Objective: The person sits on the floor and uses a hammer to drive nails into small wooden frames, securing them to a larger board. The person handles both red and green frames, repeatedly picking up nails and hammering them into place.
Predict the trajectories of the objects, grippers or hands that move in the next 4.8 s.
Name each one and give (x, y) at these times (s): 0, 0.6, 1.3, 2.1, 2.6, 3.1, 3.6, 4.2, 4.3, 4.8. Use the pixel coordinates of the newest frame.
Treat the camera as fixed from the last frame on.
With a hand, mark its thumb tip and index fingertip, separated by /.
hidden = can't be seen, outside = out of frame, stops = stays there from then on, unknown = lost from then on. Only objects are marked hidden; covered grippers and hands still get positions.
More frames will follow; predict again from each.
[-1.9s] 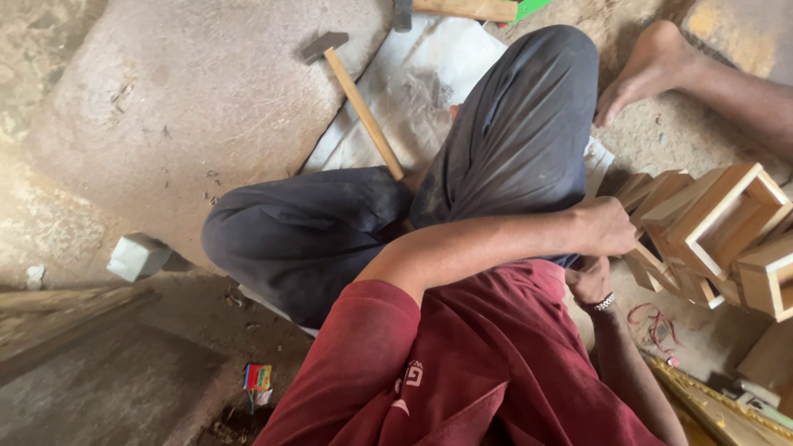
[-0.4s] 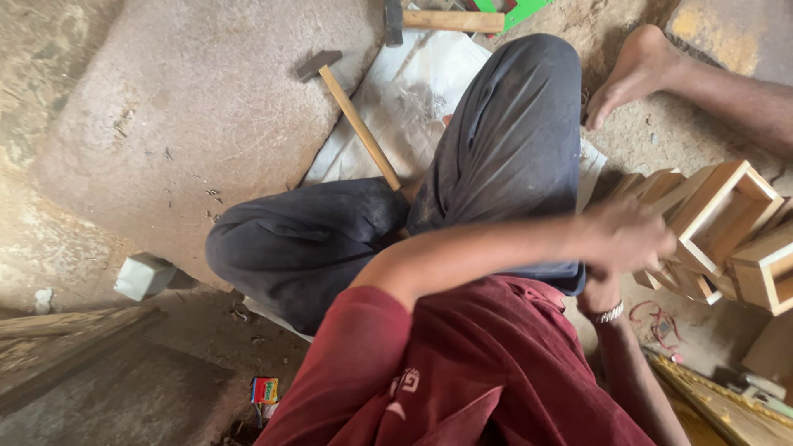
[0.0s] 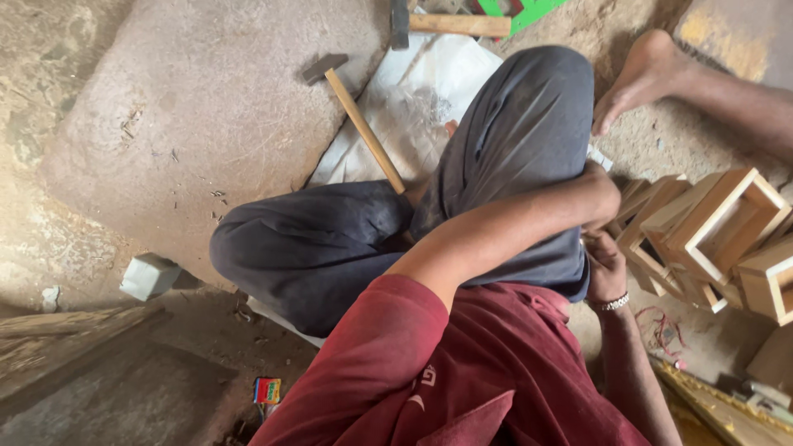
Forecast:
small hammer with long wooden handle: (358, 120) (358, 120) (358, 120) (358, 120) (358, 120) (358, 120) (358, 120) (340, 149) (339, 151) (306, 74)
small wooden box frame: hidden hidden hidden hidden hidden hidden (366, 108) (238, 143) (240, 148) (246, 147)
left hand: (579, 231)/(589, 210) (586, 211)/(582, 200) (571, 162)/(575, 158) (498, 188)/(509, 169) (512, 194)/(519, 176) (512, 190)/(520, 172) (380, 146)/(354, 128) (245, 174)/(220, 165) (244, 169)/(222, 161) (250, 181)/(225, 158)
right hand: (575, 246)/(574, 229) (588, 273)/(587, 268) (598, 185)/(602, 174) unknown

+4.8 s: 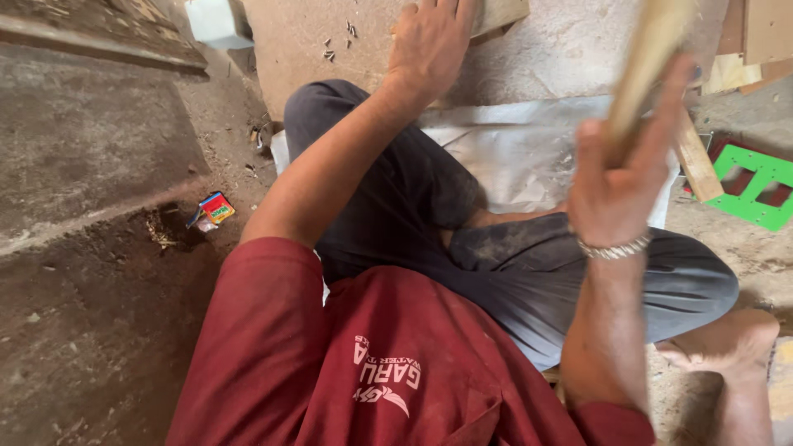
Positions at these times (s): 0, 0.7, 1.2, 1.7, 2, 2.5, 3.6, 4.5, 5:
small hammer with long wooden handle: (650, 56) (549, 140) (560, 73) (541, 102) (574, 102) stops
small wooden box frame: (486, 12) (487, 16) (504, 9) (503, 11) (461, 33) (478, 14) (481, 22) (491, 21) (490, 23)
green plate with two cutouts: (753, 187) (753, 187) (753, 187) (753, 187) (753, 187) (753, 187) (785, 100) (488, 11) (490, 13)
left hand: (446, 42)/outside (458, 55)/outside (473, 43)/outside (485, 48)/(480, 8) (424, 24)/(426, 31) (472, 70)/(474, 30) outside outside (437, 39)/(444, 9)
right hand: (594, 140)/(674, 92) (522, 175)/(561, 137) (531, 161)/(573, 118) (526, 134)/(575, 100) (568, 113)/(591, 89) unknown

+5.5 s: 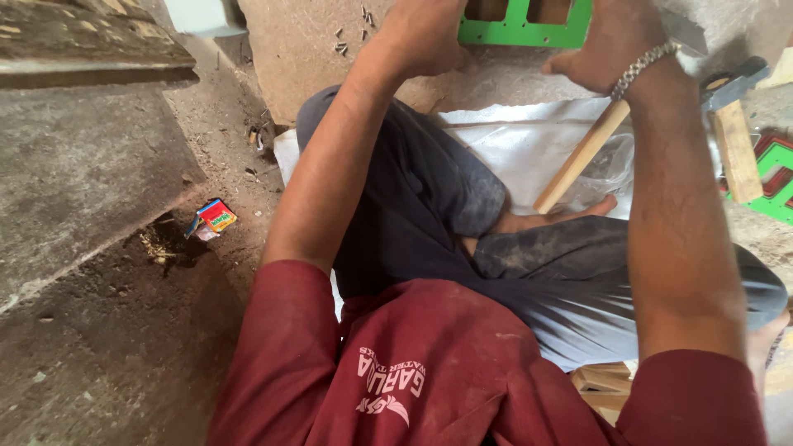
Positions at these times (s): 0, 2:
small hammer with long wooden handle: (602, 130) (587, 104)
small wooden box frame: (523, 15) (483, 9)
green plate with two cutouts: (520, 9) (483, 4)
left hand: (470, 61)/(469, 13) (338, 10)/(329, 15)
right hand: (551, 60)/(577, 14) (532, 146)/(559, 141)

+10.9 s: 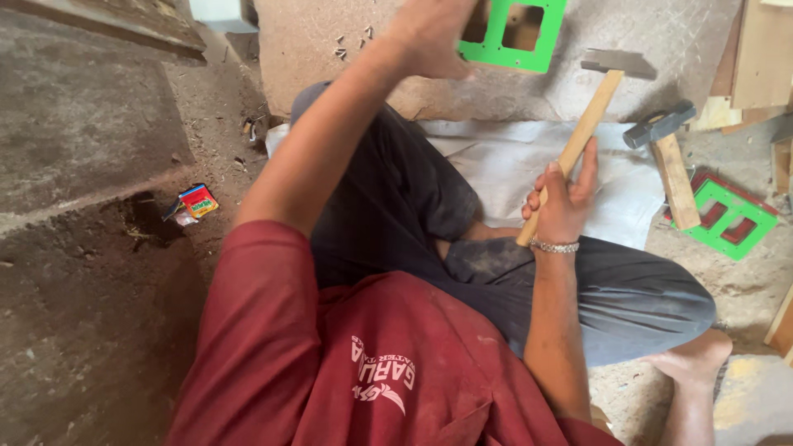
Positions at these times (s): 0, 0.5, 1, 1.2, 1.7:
small hammer with long wooden handle: (580, 139) (565, 136) stops
right hand: (551, 165)/(590, 137) (553, 156)/(569, 135) (552, 154)/(542, 144) stops

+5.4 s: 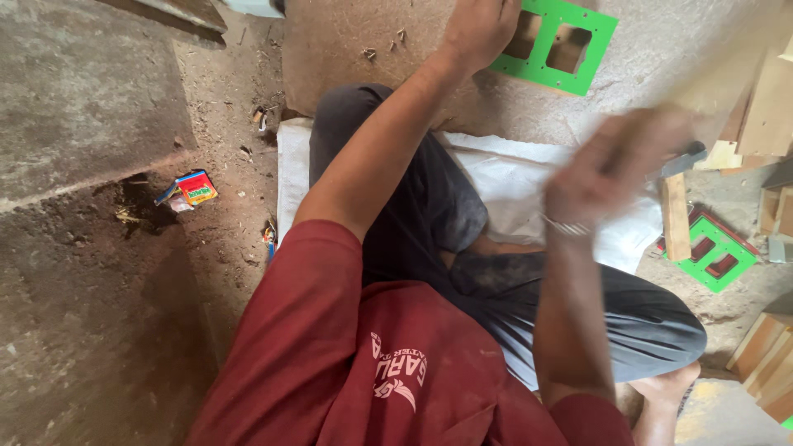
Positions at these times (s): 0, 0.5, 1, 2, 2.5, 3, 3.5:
small hammer with long wooden handle: (706, 89) (636, 81) (553, 62) (592, 173) (588, 181) stops
small wooden box frame: hidden (547, 48) (548, 51) (558, 30) (556, 47) (552, 56) (552, 56)
green plate with two cutouts: hidden (549, 42) (548, 45) (561, 23) (559, 40) (554, 48) (554, 48)
right hand: (607, 128)/(653, 89) (569, 122)/(606, 91) (538, 131)/(572, 93) (563, 195)/(604, 172) (568, 197)/(604, 176) stops

